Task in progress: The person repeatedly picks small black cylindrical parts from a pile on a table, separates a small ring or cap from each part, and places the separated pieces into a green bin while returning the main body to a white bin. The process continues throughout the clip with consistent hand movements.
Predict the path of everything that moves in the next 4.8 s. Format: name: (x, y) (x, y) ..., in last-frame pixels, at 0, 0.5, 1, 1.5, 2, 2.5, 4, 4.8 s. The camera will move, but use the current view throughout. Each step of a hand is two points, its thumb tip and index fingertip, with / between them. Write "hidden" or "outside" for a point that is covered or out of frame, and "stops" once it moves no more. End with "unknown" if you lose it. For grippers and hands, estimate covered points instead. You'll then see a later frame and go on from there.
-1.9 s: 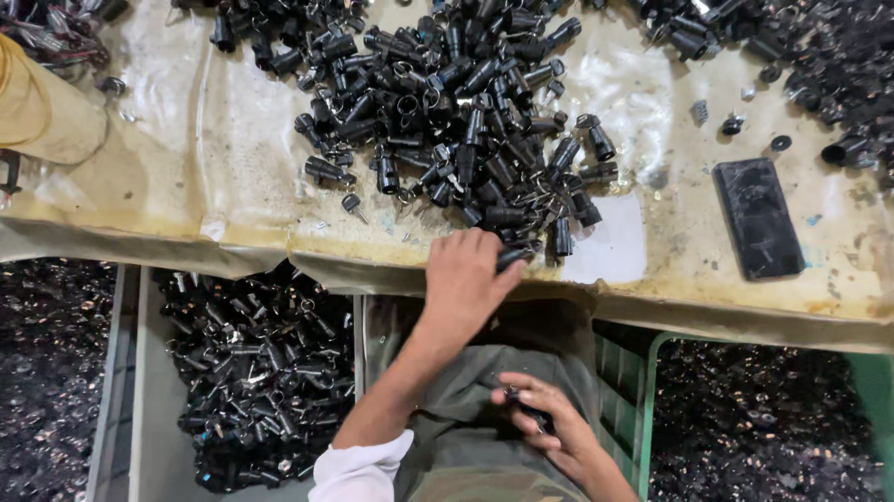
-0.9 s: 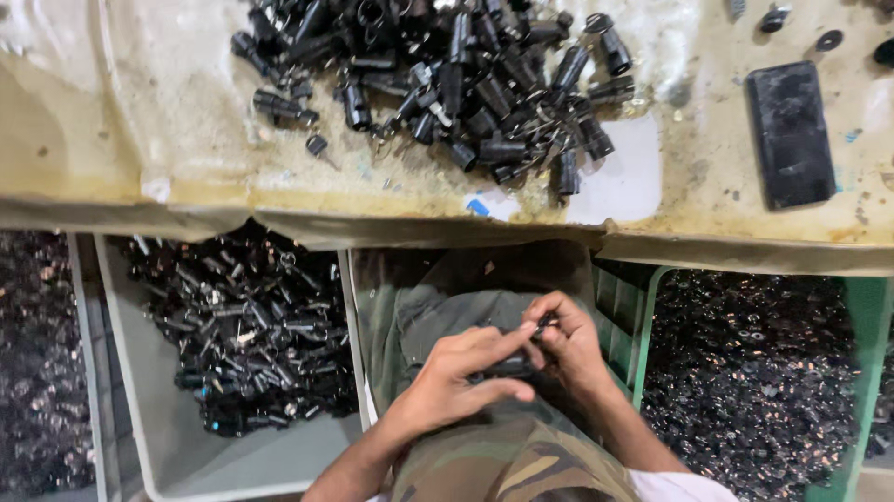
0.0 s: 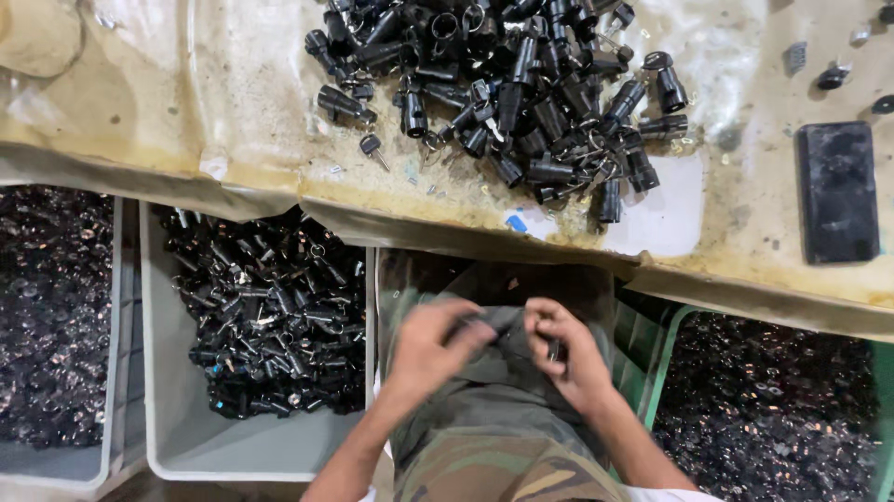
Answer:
black lock cylinder: (549, 172) (549, 172) (504, 320) (516, 347) (442, 312) hidden hidden hidden
black lock cylinder: hidden hidden (457, 137) (457, 137) (457, 137) (459, 133) (500, 357) hidden
black lock cylinder: (413, 113) (413, 113) (413, 113) (413, 113) (413, 113) (413, 113) (413, 113) (406, 93)
handful of small black caps: (553, 344) (558, 363) (552, 359) (568, 345) (551, 329) (550, 357) (553, 353) (552, 349)
left hand: (474, 333)/(464, 309) (481, 207)/(514, 163) (516, 336)/(507, 290) (516, 358)/(522, 303) (445, 323)/(436, 300) (468, 154)/(449, 130) (517, 369)/(511, 331) (424, 100)/(389, 85)
right hand: (549, 332)/(533, 316) (576, 330)/(533, 326) (568, 358)/(548, 344) (535, 342)/(535, 328) (555, 312)/(533, 308) (558, 331)/(522, 320) (521, 342)/(520, 337) (574, 330)/(537, 333)

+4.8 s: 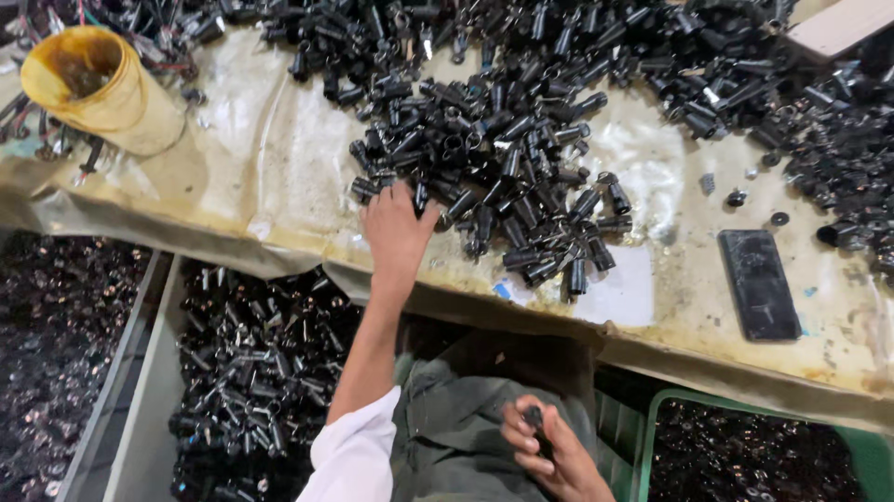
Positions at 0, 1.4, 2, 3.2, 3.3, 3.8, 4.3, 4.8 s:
black lock cylinder: (420, 197) (501, 429) hidden hidden hidden hidden hidden hidden
black lock cylinder: hidden hidden hidden (465, 374) (467, 376) (491, 417) (503, 411) (503, 403)
small black cap: hidden hidden hidden hidden hidden (522, 419) (524, 411) (586, 368)
left hand: (433, 204)/(407, 190) (509, 445)/(515, 394) (355, 334)/(351, 319) (477, 395)/(480, 355) (474, 394)/(477, 354) (485, 427)/(501, 386) (508, 433)/(516, 375) (515, 427)/(517, 367)
right hand: (557, 410)/(522, 412) (525, 430)/(524, 422) (557, 424)/(520, 415) (761, 265)/(765, 286) (786, 253)/(771, 258) (533, 418)/(526, 396) (525, 419)/(532, 407) (629, 358)/(617, 351)

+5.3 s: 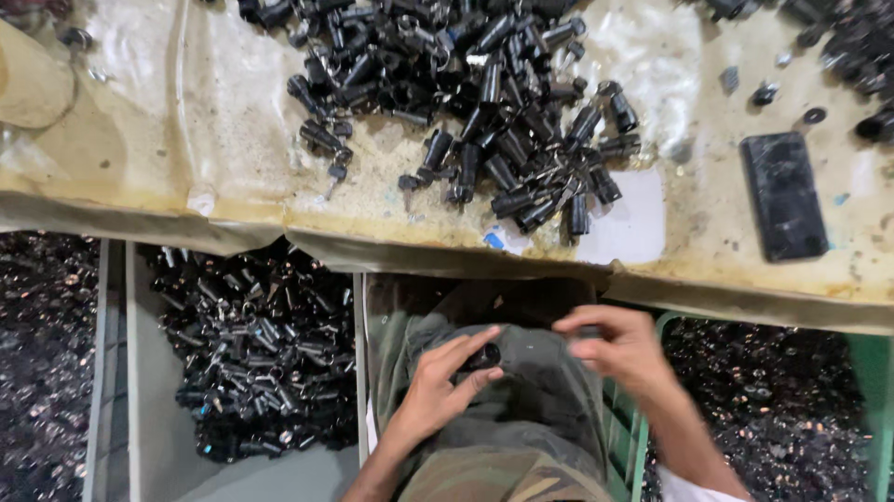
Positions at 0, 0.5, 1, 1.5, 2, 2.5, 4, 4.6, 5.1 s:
black lock cylinder: (482, 358) (491, 353) (480, 355) (312, 166) (381, 64) (388, 79) (609, 155) (514, 350) (517, 369)
small black cap: (588, 333) (534, 352) hidden hidden hidden hidden hidden hidden hidden
handful of small black caps: hidden hidden hidden hidden hidden hidden (599, 381) (565, 348) (575, 372)
left hand: (498, 376)/(494, 327) (506, 376)/(505, 324) (497, 375)/(494, 327) (333, 151)/(316, 132) (405, 35)/(394, 22) (408, 70)/(394, 58) (625, 189)/(622, 145) (518, 372)/(522, 316) (521, 387)/(530, 334)
right hand: (576, 340)/(566, 316) (543, 347)/(533, 335) (862, 244)/(857, 233) (647, 368)/(691, 349) (623, 367)/(628, 362) (634, 350)/(626, 354) (622, 360)/(594, 353) (535, 354)/(545, 340) (540, 370)/(539, 360)

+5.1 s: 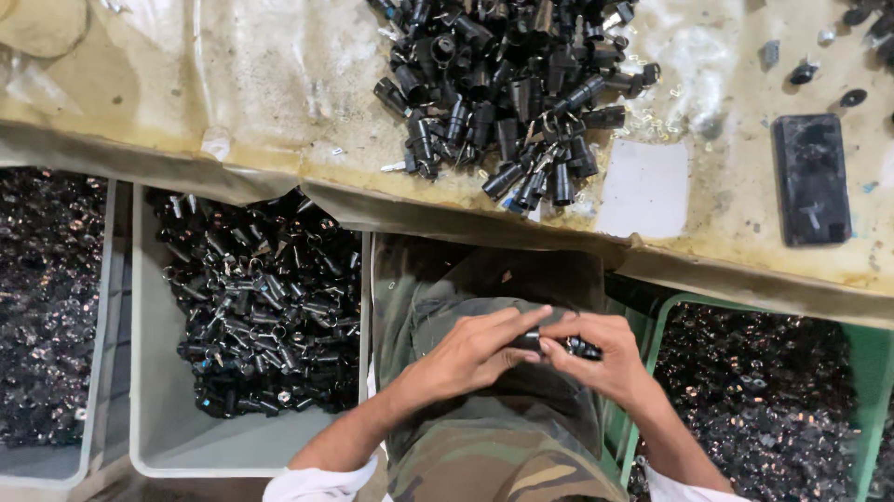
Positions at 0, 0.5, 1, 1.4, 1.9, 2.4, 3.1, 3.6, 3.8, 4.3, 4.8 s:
black lock cylinder: (503, 180) (503, 180) (502, 176) (480, 234) (510, 332) (507, 342) hidden hidden hidden hidden hidden
black lock cylinder: (422, 142) (422, 142) (422, 142) (422, 142) (422, 142) (422, 142) (422, 142) (401, 140) (452, 270) (514, 331) (495, 321)
handful of small black caps: (581, 347) (571, 345) (564, 356) (558, 365) (565, 337) (561, 342) (560, 355) (559, 352) (555, 355) (568, 330) (551, 326)
left hand: (527, 358)/(542, 305) (383, 283)/(377, 272) (508, 193)/(492, 165) (509, 245)/(500, 208) (514, 352)/(523, 299) (512, 357)/(520, 307) (368, 272)/(349, 257) (426, 150)/(395, 132) (458, 281)/(449, 245) (519, 345)/(524, 297) (494, 328)/(489, 298)
right hand: (546, 343)/(547, 333) (579, 319)/(543, 305) (579, 332)/(546, 315) (570, 343)/(546, 334) (536, 338)/(544, 329) (526, 340)/(526, 328) (555, 337)/(539, 313) (556, 335)/(541, 316) (563, 339)/(542, 320) (537, 331)/(537, 317) (530, 321)/(523, 307)

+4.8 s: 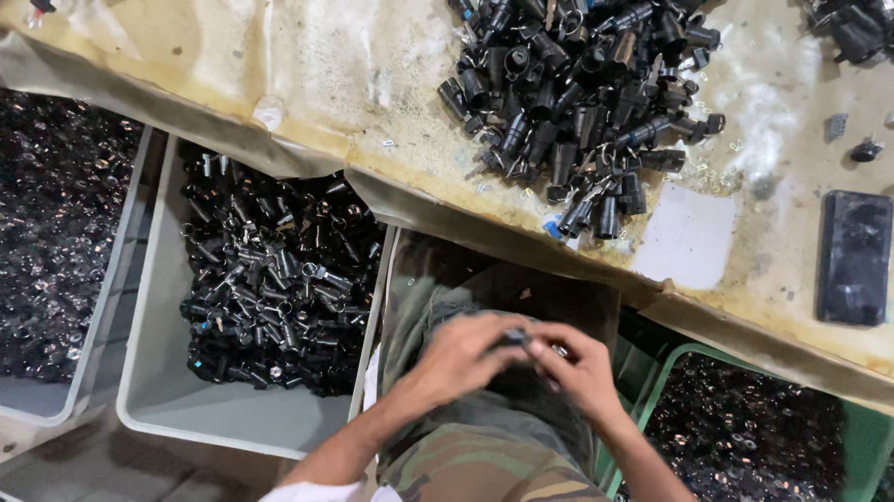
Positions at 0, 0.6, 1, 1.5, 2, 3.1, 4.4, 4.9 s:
black lock cylinder: (454, 99) (454, 99) (411, 143) (523, 346) (523, 354) hidden hidden hidden
black lock cylinder: hidden hidden (475, 89) (475, 89) (475, 89) (467, 83) (514, 363) hidden
handful of small black caps: (562, 353) (552, 384) (565, 394) (569, 352) (571, 365) (558, 366) (557, 368) (554, 360)
left hand: (508, 345)/(508, 314) (426, 128)/(440, 78) (433, 164)/(408, 133) (528, 367)/(544, 318) (526, 372)/(541, 327) (463, 103)/(476, 65) (514, 377)/(530, 330) (448, 211)/(442, 188)
right hand: (542, 344)/(536, 328) (558, 356)/(528, 334) (582, 375)/(553, 363) (543, 348)/(551, 341) (542, 359)/(541, 349) (567, 360)/(548, 345) (530, 356)/(524, 351) (535, 357)/(520, 346)

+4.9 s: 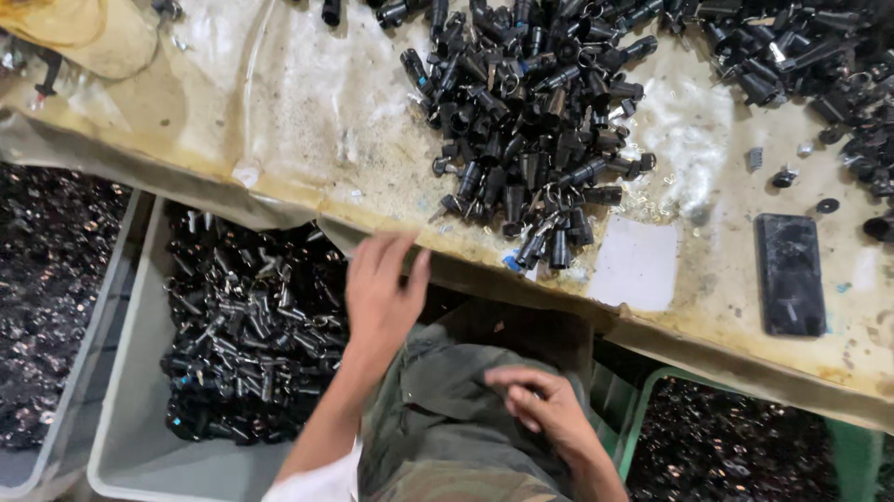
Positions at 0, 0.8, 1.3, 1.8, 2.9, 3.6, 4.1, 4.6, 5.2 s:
black lock cylinder: hidden (492, 368) (498, 380) (359, 335) hidden hidden hidden hidden hidden
handful of small black caps: (534, 395) (533, 381) (541, 393) (513, 414) (533, 374) (535, 388) hidden hidden hidden
left hand: (417, 253)/(410, 233) (498, 388)/(512, 340) (499, 403)/(512, 350) (391, 324)/(379, 305) (511, 401)/(519, 350) (499, 401)/(513, 353) (311, 327)/(275, 315) outside (487, 108)/(476, 81)
right hand: (515, 392)/(501, 382) (528, 385)/(525, 371) (520, 386)/(521, 377) (520, 406)/(502, 389) (533, 378)/(530, 365) (514, 386)/(512, 379) (663, 400)/(671, 397) (630, 372)/(625, 373) (648, 367)/(631, 364)

